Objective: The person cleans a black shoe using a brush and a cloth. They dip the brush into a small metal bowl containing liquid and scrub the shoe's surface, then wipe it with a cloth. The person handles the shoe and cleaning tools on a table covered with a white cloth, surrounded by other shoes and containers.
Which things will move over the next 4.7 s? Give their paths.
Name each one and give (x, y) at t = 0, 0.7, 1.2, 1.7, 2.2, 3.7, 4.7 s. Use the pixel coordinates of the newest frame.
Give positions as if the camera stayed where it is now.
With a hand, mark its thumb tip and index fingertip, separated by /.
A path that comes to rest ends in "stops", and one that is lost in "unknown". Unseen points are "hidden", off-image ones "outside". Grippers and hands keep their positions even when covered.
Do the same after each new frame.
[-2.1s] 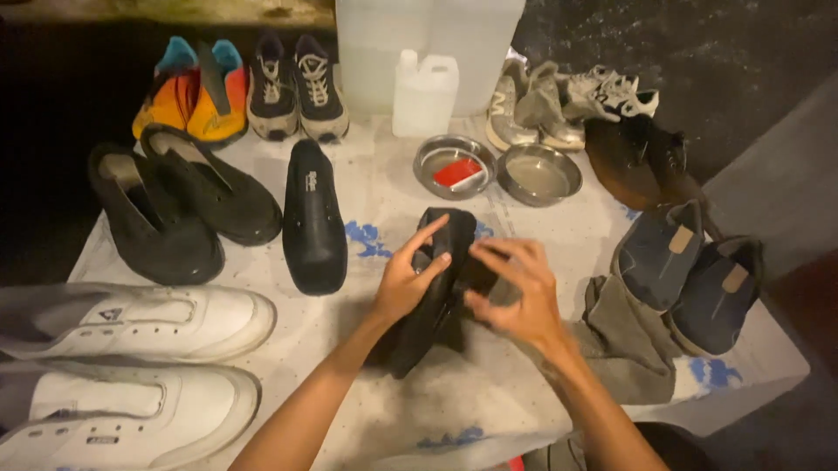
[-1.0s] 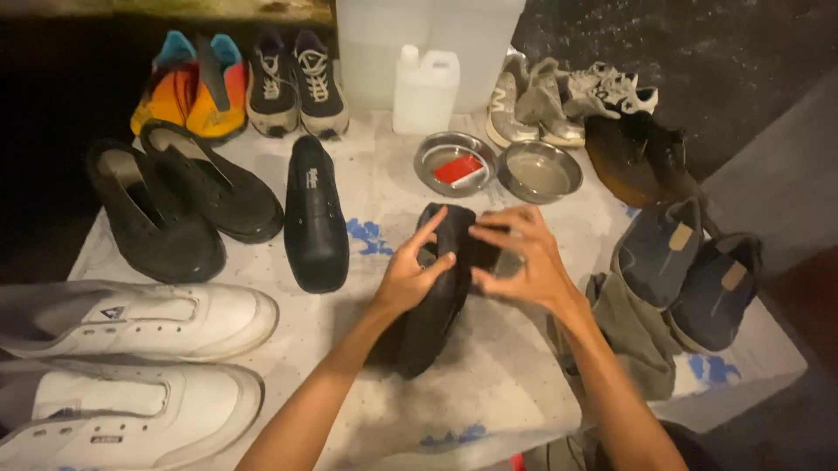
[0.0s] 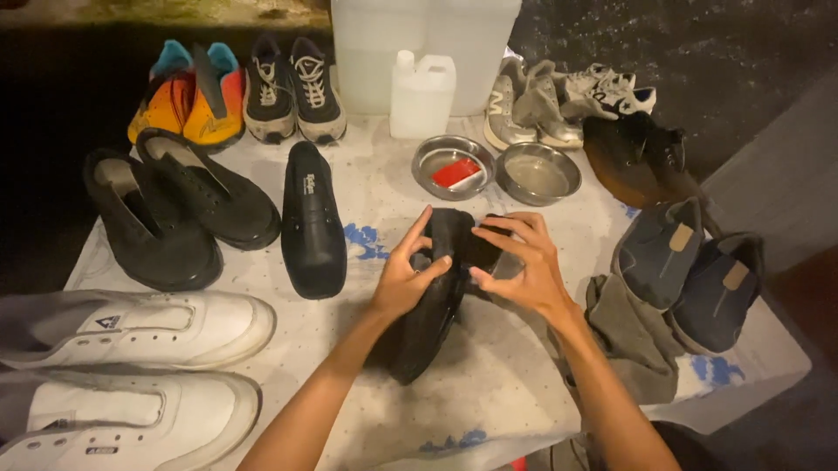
black scrub brush with pale bristles: (487, 250) (477, 290) (462, 323) (464, 328) (463, 327) (472, 295) (446, 364)
right hand: (468, 272)/(473, 232) (450, 324)/(457, 274) (431, 350)/(445, 307) (427, 352)/(449, 311) (441, 344)/(459, 303) (455, 327)/(453, 273) (430, 386)/(424, 373)

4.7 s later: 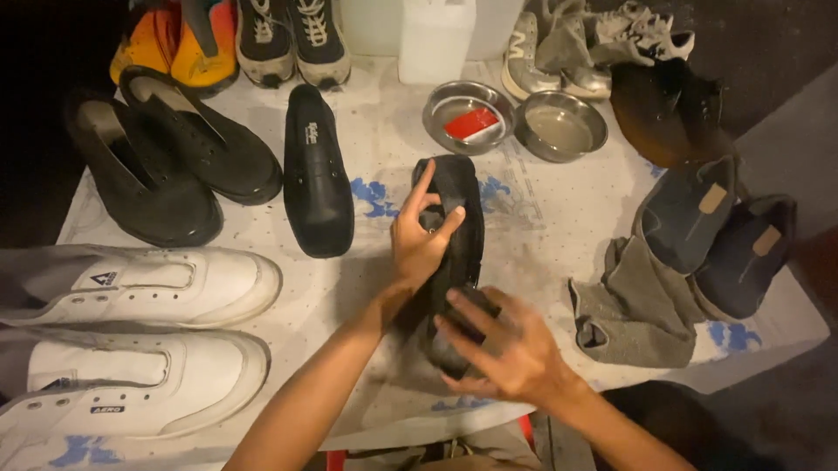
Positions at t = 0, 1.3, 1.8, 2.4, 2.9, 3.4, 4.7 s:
black scrub brush with pale bristles: (462, 330) (458, 347) (465, 345) (485, 313) (502, 278) (502, 258) (508, 209)
right hand: (444, 350)/(440, 339) (446, 382)/(439, 351) (446, 373)/(446, 349) (458, 346)/(460, 296) (481, 303)/(489, 250) (480, 295)/(484, 238) (490, 227)/(486, 184)

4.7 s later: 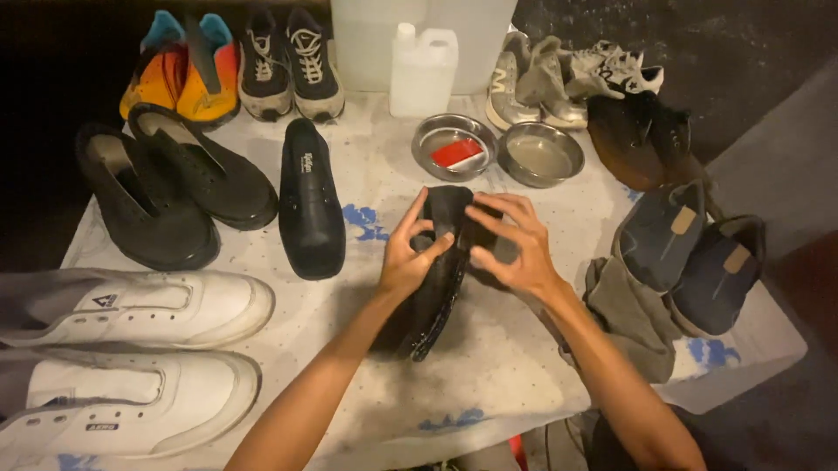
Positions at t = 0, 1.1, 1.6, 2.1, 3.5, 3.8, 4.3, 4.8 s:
black scrub brush with pale bristles: (486, 233) (479, 229) (482, 226) (488, 227) (472, 307) (459, 322) (451, 355) (461, 351)
left hand: (447, 235)/(420, 188) (444, 227)/(441, 205) (445, 226)/(440, 205) (445, 228)/(440, 204) (445, 227)/(442, 205) (449, 229)/(447, 207) stops
right hand: (469, 250)/(466, 210) (467, 249)/(460, 209) (473, 248)/(471, 201) (471, 240)/(474, 195) (452, 335)/(450, 274) (441, 360)/(441, 307) (422, 402)/(436, 345) (440, 375)/(453, 350)

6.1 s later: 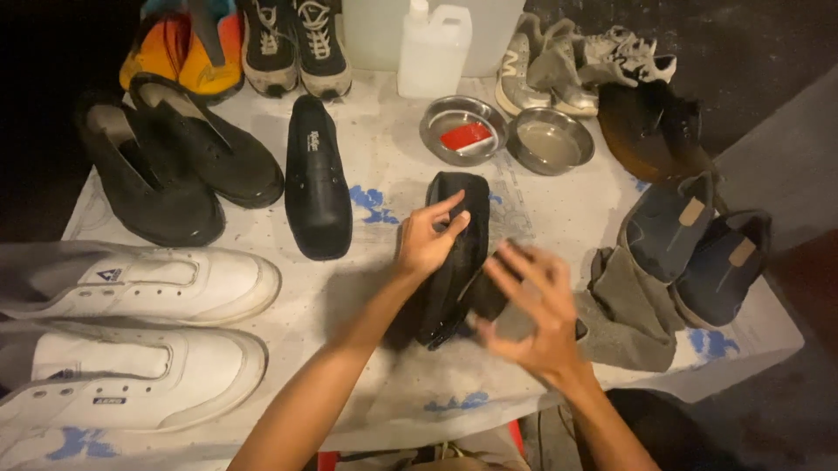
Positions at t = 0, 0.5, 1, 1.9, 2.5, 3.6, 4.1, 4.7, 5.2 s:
black scrub brush with pale bristles: (492, 285) (499, 248) (498, 230) (493, 208) (492, 194) (489, 193) (503, 179) (488, 200) (496, 234)
right hand: (474, 319)/(484, 262) (486, 284)/(488, 229) (482, 250)/(486, 203) (481, 230)/(480, 190) (486, 211)/(482, 174) (483, 213)/(481, 176) (491, 202)/(486, 166) (484, 231)/(475, 191) (484, 275)/(476, 221)

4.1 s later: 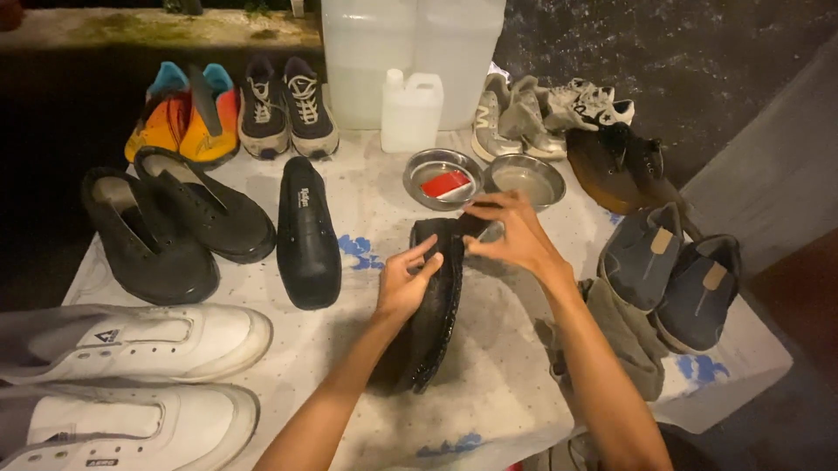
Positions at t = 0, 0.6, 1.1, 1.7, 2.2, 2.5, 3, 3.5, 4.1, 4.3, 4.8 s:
black scrub brush with pale bristles: (477, 224) (463, 244) (468, 276) (453, 332) (441, 354) (434, 365) (428, 377) (431, 373) (534, 246) (532, 220) (518, 256)
right hand: (467, 245)/(460, 213) (461, 274)/(450, 237) (463, 315)/(451, 265) (441, 376)/(438, 324) (427, 399)/(431, 349) (420, 408)/(427, 360) (415, 415)/(422, 374) (418, 417)/(433, 370) (573, 233)/(558, 227) (543, 218)/(550, 207) (525, 276)/(538, 259)

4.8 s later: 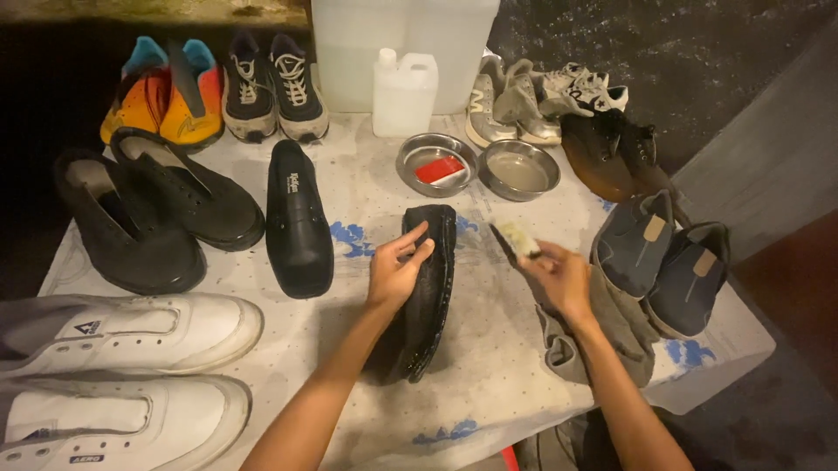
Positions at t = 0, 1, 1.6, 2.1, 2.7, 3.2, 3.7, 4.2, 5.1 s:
black leather shoe: (422, 294) (423, 294) (421, 293) (422, 296) (420, 296) (426, 267) (425, 282) (426, 293) (432, 284)
grey cloth: (610, 330) (600, 311) (460, 208) (448, 214) (446, 259) (425, 324) (418, 374) (522, 311) (495, 357)
left hand: (431, 242)/(423, 220) (427, 241)/(423, 222) (430, 242)/(424, 221) (430, 241)/(422, 220) (420, 247)/(409, 212) (425, 241)/(406, 212) (425, 240)/(406, 212) (429, 243)/(411, 214) (425, 228)/(409, 202)
right hand: (520, 263)/(532, 246) (602, 315)/(612, 340) (467, 194)/(463, 206) (452, 214)/(468, 236) (438, 267)/(449, 279) (427, 367)/(420, 345) (415, 419)/(417, 416) (551, 311)/(547, 327) (497, 381)/(514, 366)

